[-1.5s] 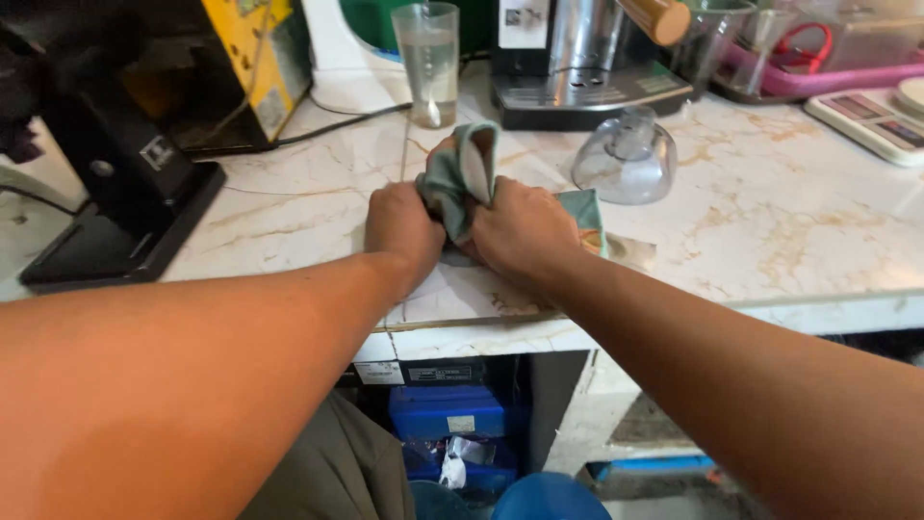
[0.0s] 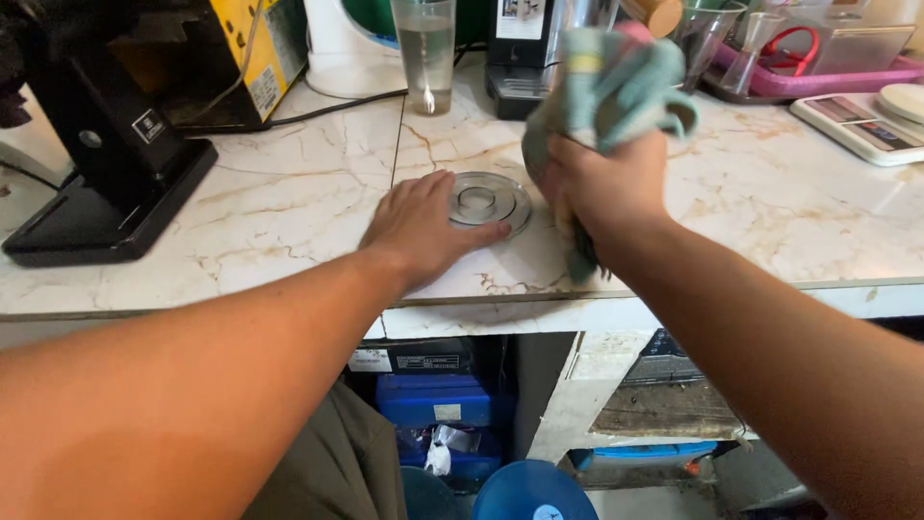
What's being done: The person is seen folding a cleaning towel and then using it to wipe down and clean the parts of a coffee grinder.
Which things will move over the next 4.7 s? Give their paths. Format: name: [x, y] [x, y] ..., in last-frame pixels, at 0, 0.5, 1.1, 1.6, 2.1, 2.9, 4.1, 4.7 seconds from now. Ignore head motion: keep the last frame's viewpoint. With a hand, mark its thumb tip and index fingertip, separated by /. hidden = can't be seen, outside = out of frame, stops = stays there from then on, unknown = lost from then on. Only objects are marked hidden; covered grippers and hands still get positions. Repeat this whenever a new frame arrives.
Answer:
green patterned cleaning towel: [599, 116] [446, 163] [479, 177] [457, 177] [456, 178] [584, 144] [471, 190] [497, 186]
clear round plastic hopper lid: [481, 202] [478, 221] [474, 245] hidden hidden [470, 213] hidden hidden
left hand: [504, 234]/[434, 166] [496, 256]/[458, 216] [490, 256]/[420, 169] [496, 256]/[458, 195] [493, 251]/[469, 203] [499, 246]/[438, 177] [491, 254]/[450, 193] [492, 252]/[451, 194]
right hand: [555, 120]/[558, 128] [458, 203]/[454, 171] [485, 235]/[467, 207] [485, 189]/[497, 188] [485, 231]/[513, 231] [547, 160]/[547, 136] [467, 189]/[489, 208] [481, 202]/[500, 212]

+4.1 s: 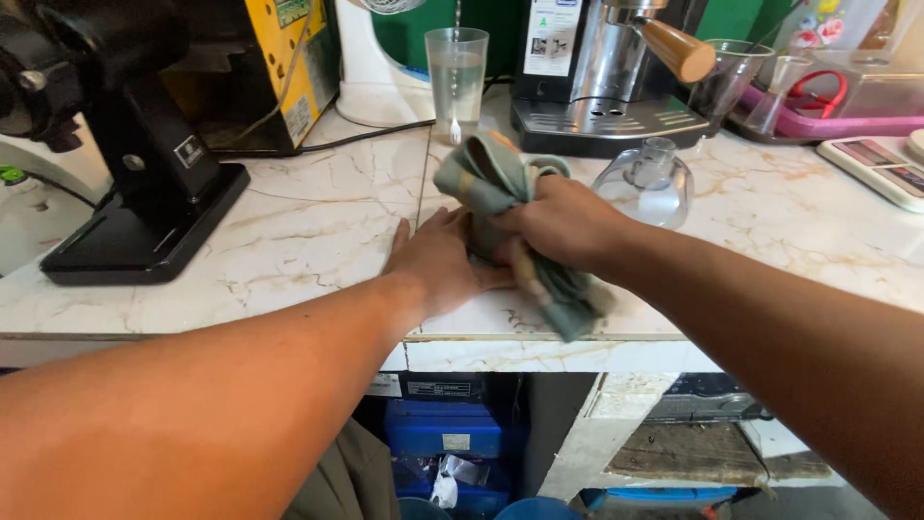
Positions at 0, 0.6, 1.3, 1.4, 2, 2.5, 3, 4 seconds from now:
green patterned cleaning towel: [508, 217] [532, 212] [547, 210] [560, 206] [579, 182] [491, 205] [639, 209] [643, 201]
clear round plastic hopper lid: hidden hidden [498, 238] [514, 237] [516, 239] [522, 240] [527, 240] [503, 226]
left hand: [528, 281]/[485, 217] [529, 280]/[485, 219] [534, 286]/[492, 231] [536, 286]/[487, 223] [535, 286]/[478, 212] [527, 288]/[488, 241] [549, 285]/[523, 205] [530, 247]/[463, 192]
right hand: [505, 216]/[525, 234] [517, 228]/[533, 238] [537, 254]/[551, 254] [545, 236]/[566, 239] [560, 205]/[587, 211] [540, 241]/[551, 223] [643, 194]/[620, 195] [659, 172]/[609, 181]

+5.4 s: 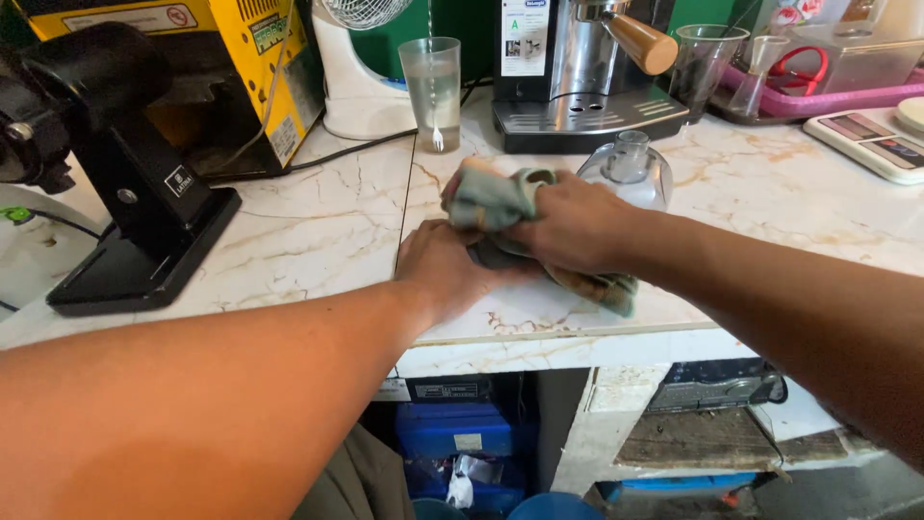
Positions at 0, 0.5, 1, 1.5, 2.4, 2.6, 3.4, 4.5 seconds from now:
green patterned cleaning towel: [508, 214] [498, 190] [485, 209] [493, 197] [627, 177] [534, 201] [499, 208] [618, 167]
clear round plastic hopper lid: hidden [491, 247] [493, 249] [496, 250] [515, 234] hidden hidden [502, 240]
left hand: [533, 277]/[490, 238] [529, 269]/[495, 241] [503, 273]/[471, 247] [528, 272]/[498, 244] [534, 271]/[475, 212] [532, 254]/[486, 196] [512, 267]/[478, 257] [522, 265]/[457, 205]
right hand: [501, 224]/[522, 234] [515, 229]/[519, 210] [494, 224]/[513, 227] [520, 229]/[534, 223] [631, 120]/[614, 116] [536, 190]/[552, 204] [503, 212]/[522, 218] [631, 126]/[603, 130]

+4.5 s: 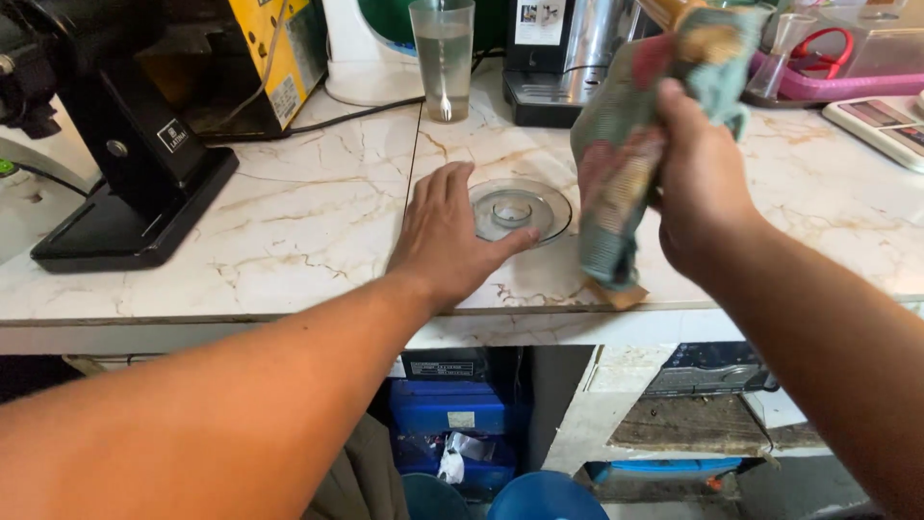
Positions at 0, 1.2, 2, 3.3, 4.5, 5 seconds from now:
green patterned cleaning towel: [642, 137] [541, 236] [584, 216] [645, 163] [555, 235] [554, 247]
clear round plastic hopper lid: [514, 214] hidden [517, 218] [532, 221] [500, 221] [500, 218]
left hand: [536, 241]/[467, 176] [508, 252]/[484, 214] [540, 258]/[501, 200] [559, 266]/[516, 189] [539, 250]/[493, 197] [512, 268]/[478, 215]
right hand: [662, 91]/[627, 97] [512, 192]/[521, 231] [578, 168]/[581, 191] [622, 146]/[637, 118] [534, 201]/[557, 186] [541, 205]/[554, 204]

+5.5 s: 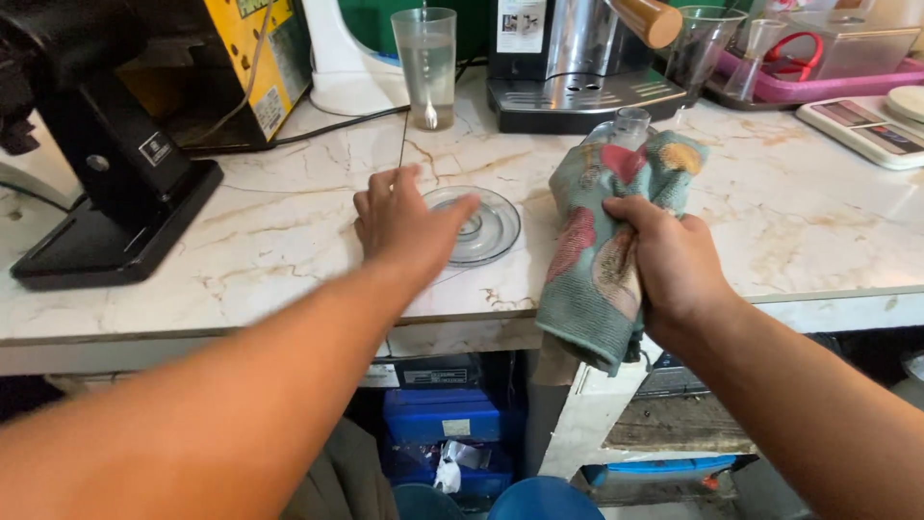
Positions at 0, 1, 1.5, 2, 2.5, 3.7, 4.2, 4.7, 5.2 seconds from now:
green patterned cleaning towel: [609, 238] [503, 210] [502, 275] [495, 273] [514, 292] [546, 310] [544, 214] [540, 325] [554, 293]
clear round plastic hopper lid: [468, 225] [427, 196] [425, 218] [472, 186] [441, 236] [450, 276] [493, 155] [459, 279] [511, 225]
left hand: [484, 197]/[441, 168] [442, 161]/[436, 128] [443, 218]/[443, 200] [461, 158]/[425, 126] [454, 198]/[474, 171] [463, 229]/[494, 196] [499, 149]/[478, 123] [477, 228]/[492, 206] [523, 206]/[475, 180]
right hand: [617, 199]/[601, 211] [498, 162]/[488, 172] [496, 194]/[482, 214] [522, 210]/[508, 198] [529, 202]/[514, 215] [529, 229]/[511, 243] [555, 183]/[540, 159] [558, 241]/[535, 238] [586, 244]/[566, 238]

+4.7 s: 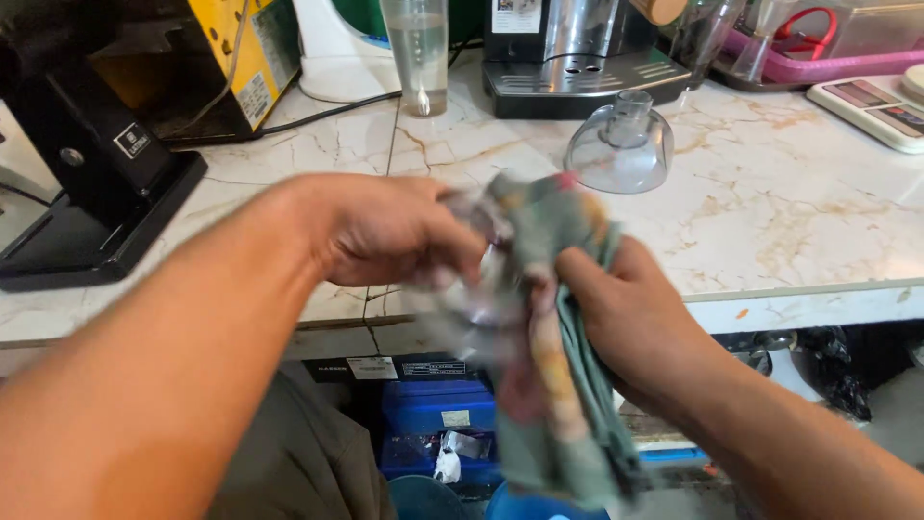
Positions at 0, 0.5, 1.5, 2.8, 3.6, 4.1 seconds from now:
green patterned cleaning towel: [556, 332] [571, 298] [518, 216] [509, 255] [536, 208] [521, 210]
clear round plastic hopper lid: [469, 282] [525, 225] [476, 167] [447, 208] [478, 174] [502, 143]
left hand: [489, 227]/[506, 204] [539, 205]/[488, 175] [494, 159]/[439, 139] [463, 194]/[467, 174] [496, 173]/[468, 144] [475, 93]/[508, 151]
right hand: [576, 243]/[552, 239] [607, 246]/[585, 239] [538, 156]/[536, 155] [518, 182]/[511, 191] [582, 151]/[518, 160] [529, 166]/[507, 177]

